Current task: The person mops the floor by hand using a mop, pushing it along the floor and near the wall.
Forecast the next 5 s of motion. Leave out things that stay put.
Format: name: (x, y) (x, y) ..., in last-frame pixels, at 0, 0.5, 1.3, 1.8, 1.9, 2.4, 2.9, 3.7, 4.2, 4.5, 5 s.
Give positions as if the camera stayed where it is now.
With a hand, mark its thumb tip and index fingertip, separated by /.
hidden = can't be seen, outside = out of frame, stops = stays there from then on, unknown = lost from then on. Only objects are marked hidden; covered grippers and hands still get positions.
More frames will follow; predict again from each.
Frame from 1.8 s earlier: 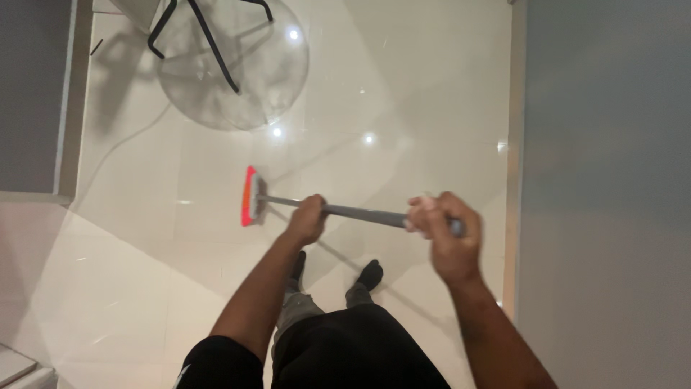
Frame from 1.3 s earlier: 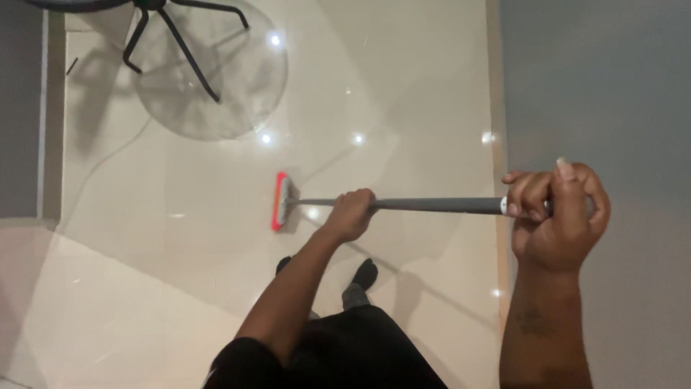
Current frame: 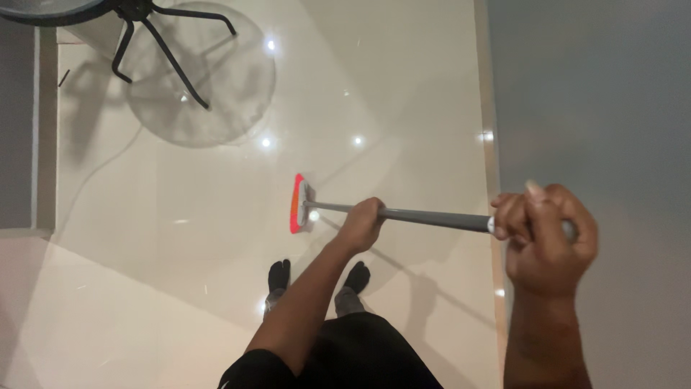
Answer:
gray-handled mop with red head: (389, 214) (314, 213) (382, 215) (376, 221) (342, 220) (347, 212) (428, 229) (327, 207) (400, 206) (442, 220) (345, 211)
left hand: (385, 213)/(381, 209) (313, 218)/(310, 213) (383, 214)/(379, 207) (375, 223)/(371, 222) (341, 219)/(337, 217) (347, 211)/(344, 207) (425, 231)/(421, 225) (321, 210)/(318, 205) (390, 207)/(387, 204) (425, 218)/(424, 213) (335, 212)/(334, 208)
right hand: (536, 190)/(532, 225) (425, 194)/(419, 214) (529, 198)/(517, 228) (576, 226)/(564, 250) (510, 205)/(493, 230) (475, 186)/(470, 217) (665, 256)/(621, 300) (406, 171)/(407, 201) (531, 170)/(528, 204) (614, 208)/(603, 244) (451, 187)/(443, 207)

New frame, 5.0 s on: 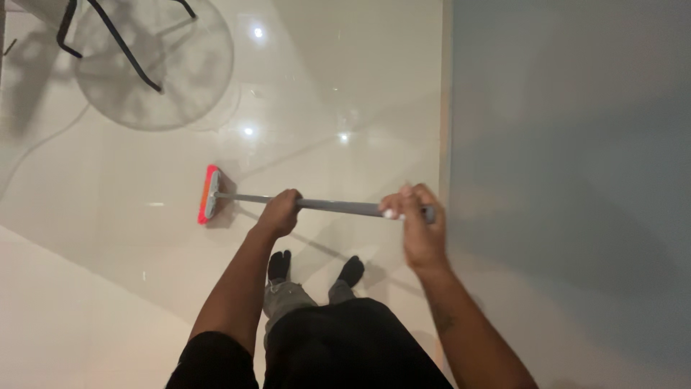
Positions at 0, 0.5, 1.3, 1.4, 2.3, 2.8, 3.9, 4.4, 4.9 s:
gray-handled mop with red head: (306, 203) (357, 209) (320, 210) (301, 209) (405, 228) (327, 212) (410, 217) (364, 197) (469, 205)
left hand: (300, 205)/(300, 200) (352, 209)/(352, 204) (317, 209)/(315, 206) (298, 209)/(296, 206) (403, 226)/(401, 220) (322, 211)/(319, 207) (393, 219)/(389, 216) (346, 201)/(345, 196) (446, 206)/(444, 203)
right hand: (408, 185)/(399, 204) (475, 186)/(468, 218) (446, 197)/(434, 207) (401, 193)/(391, 215) (576, 247)/(559, 284) (447, 197)/(438, 210) (601, 202)/(591, 231) (470, 184)/(464, 205) (644, 196)/(633, 226)

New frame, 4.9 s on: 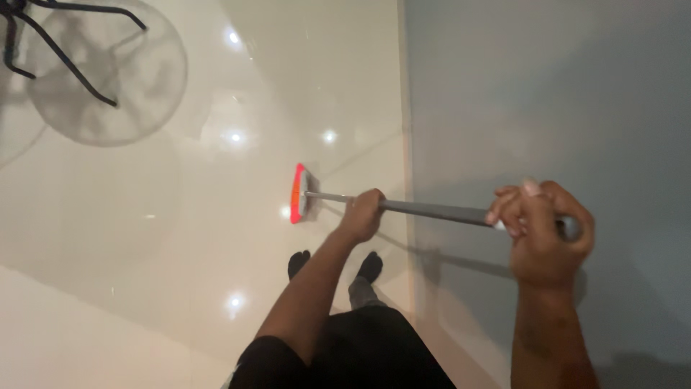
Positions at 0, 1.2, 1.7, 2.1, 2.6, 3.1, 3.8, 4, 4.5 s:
gray-handled mop with red head: (389, 205) (405, 206) (374, 206) (426, 195) (518, 210) (410, 200) (555, 239) (584, 261) (508, 258)
left hand: (384, 206)/(383, 203) (397, 206)/(392, 203) (358, 208)/(355, 204) (402, 198)/(398, 191) (484, 212)/(479, 206) (387, 205)/(382, 200) (505, 233)/(501, 222) (530, 251)/(531, 237) (524, 267)/(523, 253)
right hand: (532, 186)/(523, 221) (543, 175)/(545, 213) (510, 166)/(497, 179) (562, 156)/(561, 185) outside (540, 165)/(545, 188) outside outside (632, 252)/(601, 233)

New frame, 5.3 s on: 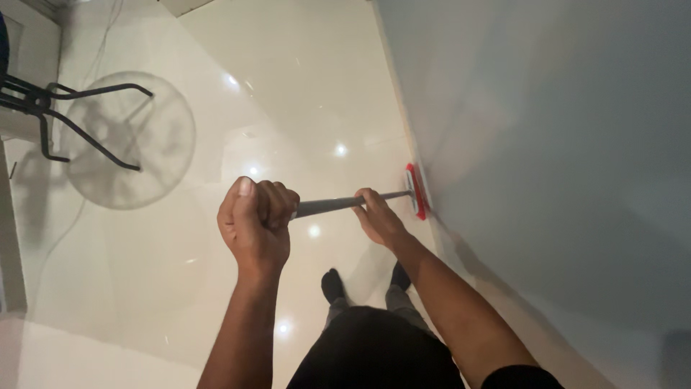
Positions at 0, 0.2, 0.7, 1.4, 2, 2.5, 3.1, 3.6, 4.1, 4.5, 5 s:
gray-handled mop with red head: (354, 201) (332, 196) (300, 190) (297, 191) (236, 204) (333, 198) (236, 205) (314, 173) (220, 192) (160, 211) (278, 185)
left hand: (248, 183)/(255, 216) (219, 188)/(231, 224) (196, 166)/(207, 206) (192, 152)/(216, 181) (89, 175)/(119, 210) (260, 164)/(268, 191) (50, 168)/(72, 211) (224, 129)/(233, 161) (84, 142)/(98, 179) outside (165, 151)/(173, 181)
right hand: (353, 206)/(358, 197) (337, 198)/(342, 192) (320, 198)/(324, 189) (329, 195)/(333, 191) (271, 202)/(273, 189) (355, 200)/(359, 195) (266, 211)/(270, 200) (341, 178)/(347, 172) (260, 197)/(268, 190) (219, 216)/(222, 205) (314, 194)/(319, 184)

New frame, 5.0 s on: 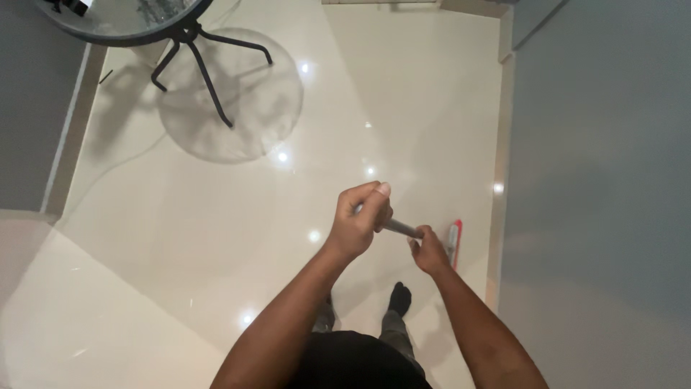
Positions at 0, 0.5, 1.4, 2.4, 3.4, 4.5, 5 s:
gray-handled mop with red head: (413, 232) (351, 217) (393, 230) (374, 236) (260, 196) (209, 181) (327, 205)
left hand: (386, 185)/(376, 215) (325, 170)/(307, 210) (359, 174)/(360, 203) (326, 168)/(326, 201) (109, 140)/(120, 182) (10, 96)/(19, 146) (251, 144)/(247, 172)
right hand: (410, 238)/(417, 229) (348, 222)/(354, 221) (395, 235)/(401, 234) (380, 237)/(386, 239) (293, 208)/(297, 204) (250, 197)/(255, 191) (352, 218)/(353, 217)

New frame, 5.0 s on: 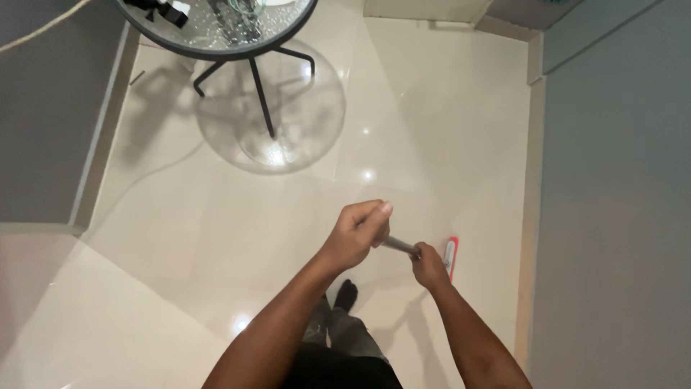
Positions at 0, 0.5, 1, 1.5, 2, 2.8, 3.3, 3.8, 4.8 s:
gray-handled mop with red head: (412, 251) (339, 244) (361, 251) (387, 241) (255, 216) (294, 219) (202, 210) (315, 234) (320, 232)
left hand: (385, 207)/(375, 234) (301, 198)/(296, 237) (263, 217)/(259, 263) (366, 198)/(383, 203) (128, 130)/(166, 161) (217, 164)/(233, 168) (8, 151)/(42, 148) (255, 190)/(261, 211) (236, 186)/(246, 210)
right hand: (412, 254)/(412, 252) (338, 243)/(342, 239) (362, 250)/(366, 246) (388, 241)/(393, 240) (280, 222)/(287, 221) (320, 229)/(325, 226) (245, 220)/(250, 215) (339, 239)/(342, 237) (345, 237)/(347, 233)

